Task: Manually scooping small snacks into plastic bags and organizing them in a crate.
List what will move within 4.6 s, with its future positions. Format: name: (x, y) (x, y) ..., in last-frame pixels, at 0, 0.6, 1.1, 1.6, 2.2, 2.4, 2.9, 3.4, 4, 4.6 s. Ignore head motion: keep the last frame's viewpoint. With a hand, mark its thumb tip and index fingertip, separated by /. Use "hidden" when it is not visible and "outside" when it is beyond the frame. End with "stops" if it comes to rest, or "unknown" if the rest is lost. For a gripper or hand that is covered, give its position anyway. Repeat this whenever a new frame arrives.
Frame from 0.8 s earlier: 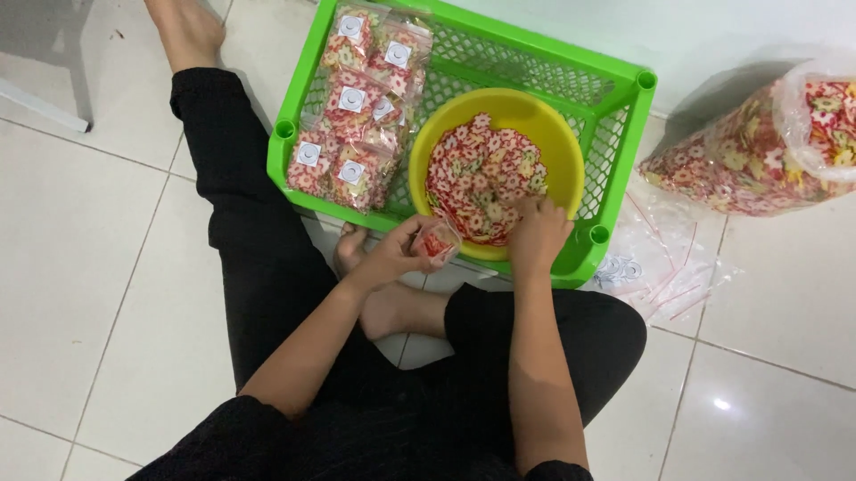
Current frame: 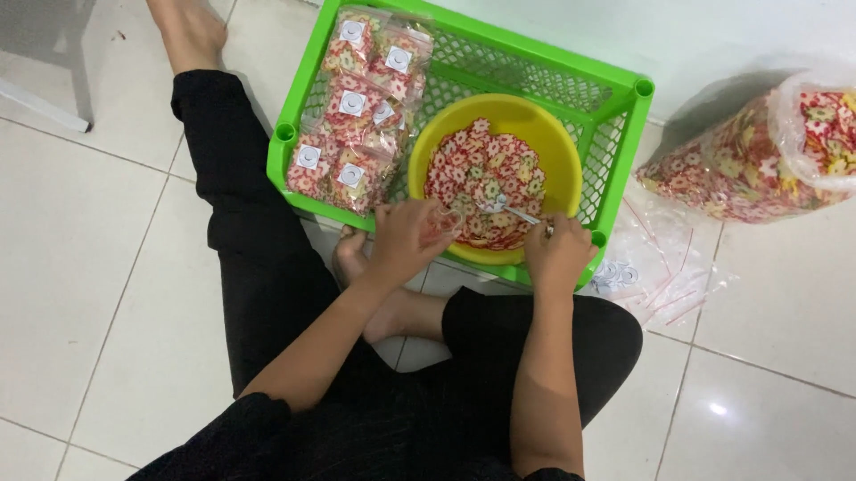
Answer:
metal spoon: (515, 211) (500, 226) (525, 192) (507, 220) (512, 228) stops
small clear zip bag of snacks: (443, 227) (449, 224) (423, 226) (451, 231) (451, 243) (451, 246) (458, 251) (453, 255) (469, 257) (463, 252)
left hand: (454, 239)/(438, 206) (464, 237)/(440, 204) (445, 232)/(421, 207) (444, 245)/(434, 208) (449, 234)/(454, 220) (455, 236)/(446, 244) (459, 239)/(470, 218) (462, 250)/(471, 228) (481, 263)/(483, 245) (474, 258)/(475, 238)
right hand: (544, 224)/(548, 229) (515, 231)/(528, 235) (547, 226)/(550, 227) (499, 236)/(506, 226) (470, 245)/(471, 238) (471, 240)/(473, 227) (488, 232)/(480, 235) (477, 234)/(473, 227) (643, 239)/(646, 237) (607, 263)/(612, 261)

